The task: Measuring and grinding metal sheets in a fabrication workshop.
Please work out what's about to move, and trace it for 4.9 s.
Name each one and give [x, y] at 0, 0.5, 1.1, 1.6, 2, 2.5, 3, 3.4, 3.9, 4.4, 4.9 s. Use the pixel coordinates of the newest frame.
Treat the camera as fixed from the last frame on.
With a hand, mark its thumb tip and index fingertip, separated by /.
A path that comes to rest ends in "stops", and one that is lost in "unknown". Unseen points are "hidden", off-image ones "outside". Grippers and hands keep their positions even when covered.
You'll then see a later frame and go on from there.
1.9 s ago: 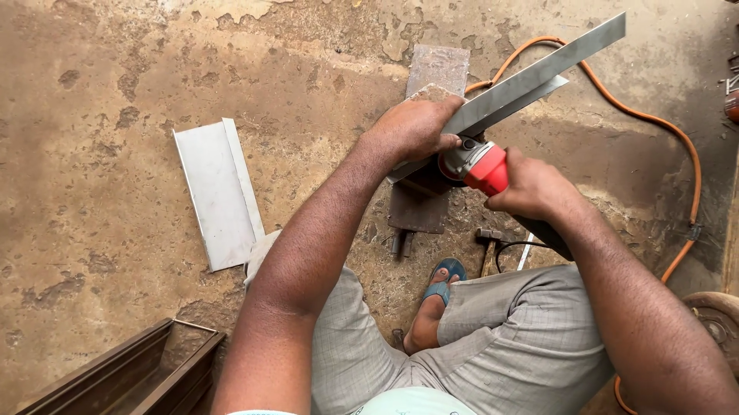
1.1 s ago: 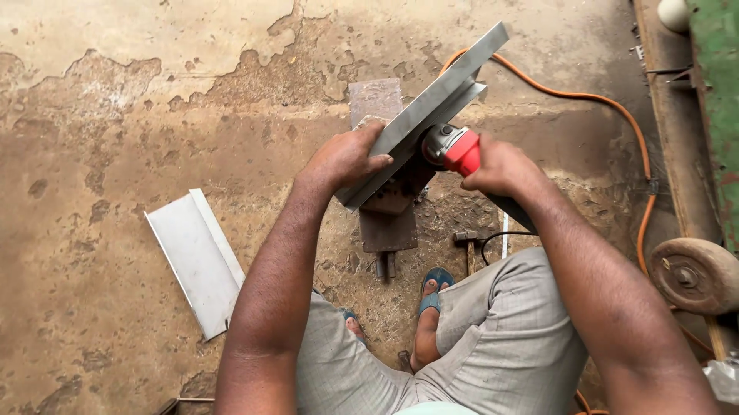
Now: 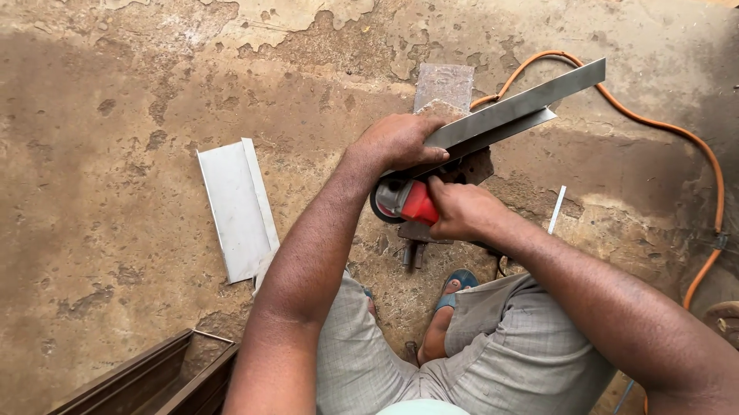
bent silver sheet-metal channel: [490, 123] [475, 130] [466, 139] [445, 151] [436, 154] [413, 146] [425, 162] [420, 143] [421, 137] [421, 149] [418, 139]
red and black angle grinder: [431, 207] [492, 186] [566, 150] [523, 170] [569, 137] [593, 124] [590, 96] [600, 90] [557, 94] [554, 87] [549, 98]
left hand: [443, 160]/[445, 130] [433, 164]/[432, 133] [425, 174]/[420, 148] [412, 182]/[401, 152] [403, 184]/[392, 154] [387, 169]/[373, 163] [395, 186]/[398, 166] [420, 173]/[413, 169] [398, 135]/[391, 144] [370, 169]/[354, 157] [371, 157]/[361, 153]
right hand: [434, 230]/[440, 192] [493, 213]/[505, 177] [549, 175]/[577, 141] [524, 197]/[533, 160] [551, 158]/[586, 131] [572, 123]/[596, 100] [594, 74]/[582, 75] [621, 68]/[574, 79] [566, 75]/[537, 89] [561, 80]/[530, 89] [547, 92]/[541, 83]

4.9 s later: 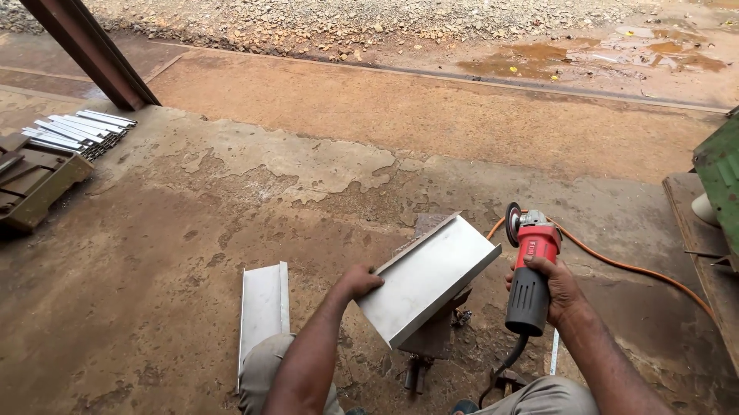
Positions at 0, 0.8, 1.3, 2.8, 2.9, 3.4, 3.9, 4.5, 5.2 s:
bent silver sheet-metal channel: [427, 279] [478, 264] [498, 267] [503, 266] [502, 267] [506, 266] [501, 262] [477, 270] [470, 269]
red and black angle grinder: [533, 265] [555, 324] [485, 343] [520, 334] [534, 328] [465, 343] [544, 321] [528, 321] [492, 327]
left hand: [382, 286]/[376, 281] [430, 288]/[428, 264] [447, 292]/[451, 263] [440, 295]/[458, 261] [440, 295]/[456, 263] [441, 293]/[455, 263] [440, 291]/[451, 264] [426, 294]/[434, 266] [429, 294]/[426, 268]
right hand: [527, 259]/[529, 252] [540, 340]/[562, 301] [486, 371]/[486, 323] [511, 360]/[528, 317] [523, 353]/[543, 313] [463, 371]/[473, 330] [532, 345]/[551, 307] [519, 346]/[535, 307] [491, 355]/[501, 312]

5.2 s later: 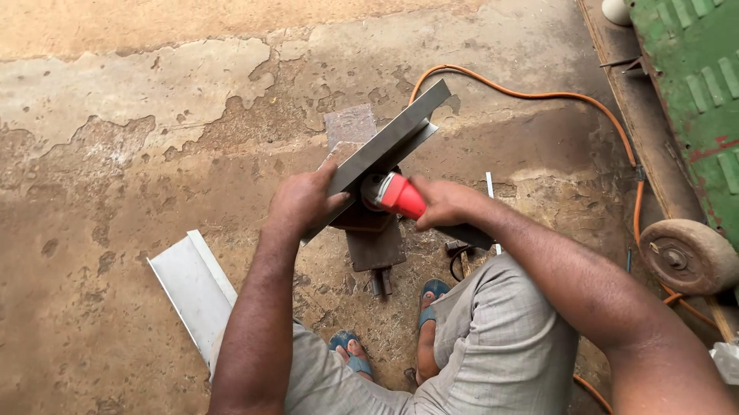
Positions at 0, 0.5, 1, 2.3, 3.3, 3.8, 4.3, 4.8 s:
bent silver sheet-metal channel: [376, 157] [375, 158] [374, 166] [381, 144] [359, 153] [365, 153] [373, 150] [354, 173]
red and black angle grinder: [415, 203] [464, 160] [478, 144] [402, 208] [506, 159] [512, 157] [509, 156] [503, 165]
left hand: [346, 199]/[332, 175] [348, 198]/[331, 173] [347, 200]/[332, 179] [351, 178]/[336, 163] [336, 190]/[325, 157] [352, 186]/[329, 163] [368, 196]/[352, 149] [327, 208]/[311, 184]
right hand: [421, 228]/[417, 186] [458, 185]/[466, 142] [467, 166]/[484, 132] [411, 235]/[405, 193] [489, 169]/[504, 144] [496, 170]/[512, 145] [493, 169]/[508, 143] [488, 177]/[504, 152]

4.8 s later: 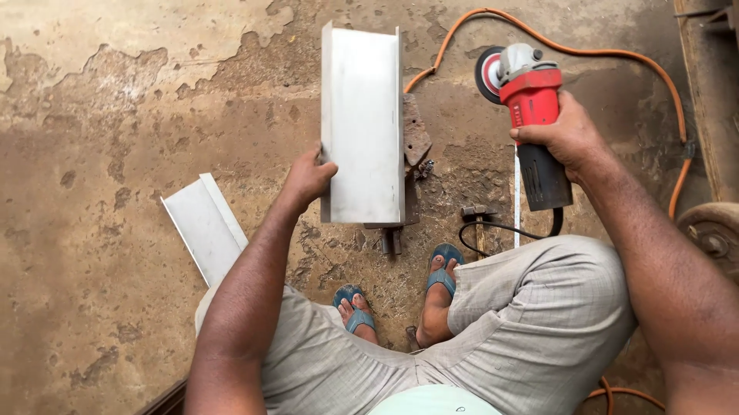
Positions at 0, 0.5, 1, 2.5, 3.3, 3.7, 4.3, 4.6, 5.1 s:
bent silver sheet-metal channel: [363, 127] [350, 137] [350, 137] [350, 137] [362, 150] [359, 139] [344, 150] stops
red and black angle grinder: [535, 121] [514, 110] [506, 110] [511, 270] [552, 249] [559, 236] [550, 216] [552, 215] [558, 209]
left hand: [333, 166]/[316, 139] [402, 174]/[392, 149] [481, 205]/[473, 148] [341, 311]/[332, 280] [384, 204]/[373, 198] [349, 203]/[351, 194] [340, 206]/[344, 195] stops
right hand: [516, 135]/[537, 104] [484, 117]/[504, 93] [478, 100]/[483, 89] [494, 286]/[508, 267] [533, 263]/[555, 259] [536, 248]/[557, 246] [556, 234]/[577, 230] [573, 226]/[591, 221] [572, 265]/[586, 260]

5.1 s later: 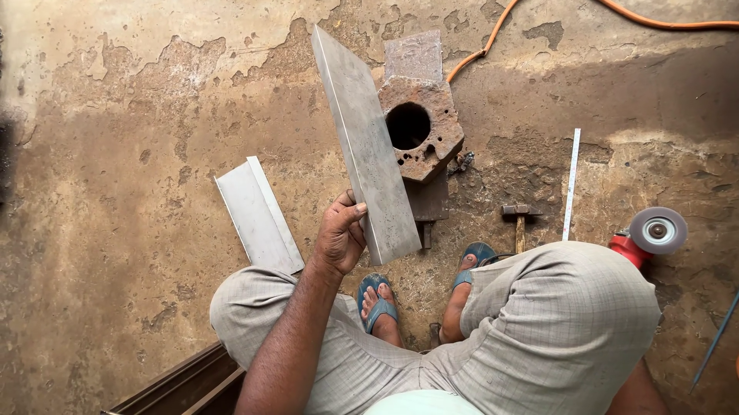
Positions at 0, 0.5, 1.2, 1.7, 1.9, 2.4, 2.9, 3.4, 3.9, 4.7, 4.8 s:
bent silver sheet-metal channel: [368, 150] [369, 147] [375, 152] [363, 178] [360, 226] [384, 224] [388, 216] [392, 214] [388, 210] stops
red and black angle grinder: [630, 248] [631, 248] [616, 286] stops
left hand: [362, 204]/[368, 192] [368, 207]/[371, 198] [371, 208]/[377, 199] [386, 215]/[381, 200] [389, 220]/[380, 212] [424, 235]/[419, 225] [419, 227]/[429, 232] [435, 248]/[435, 249] [439, 231]/[438, 223] [437, 233]/[436, 232] [437, 233]/[435, 232]
right hand: [628, 313]/[649, 311] [638, 319]/[654, 316] [653, 261]/[663, 257] [503, 256]/[500, 213] [424, 272]/[430, 229] [481, 240]/[478, 233] [459, 244]/[467, 226] [455, 234]/[467, 226] [454, 233]/[464, 224] [456, 238]/[460, 232] [456, 238]/[461, 231]

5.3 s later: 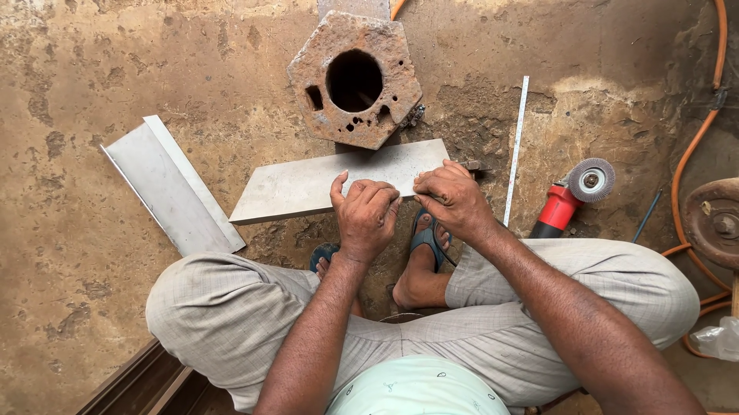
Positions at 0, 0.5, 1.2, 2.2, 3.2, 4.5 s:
bent silver sheet-metal channel: [341, 181] [341, 182] [340, 185] [345, 203] [321, 168] [291, 176]
left hand: [397, 197]/[396, 197] [397, 198]/[395, 197] [396, 199]/[394, 199] [368, 208]/[383, 186] [304, 137]/[260, 109] [251, 132]/[191, 111]
right hand: [417, 198]/[418, 192] [420, 197]/[418, 193] [415, 198]/[417, 194] [421, 197]/[425, 192] [357, 217]/[353, 148] [344, 182]/[342, 162]

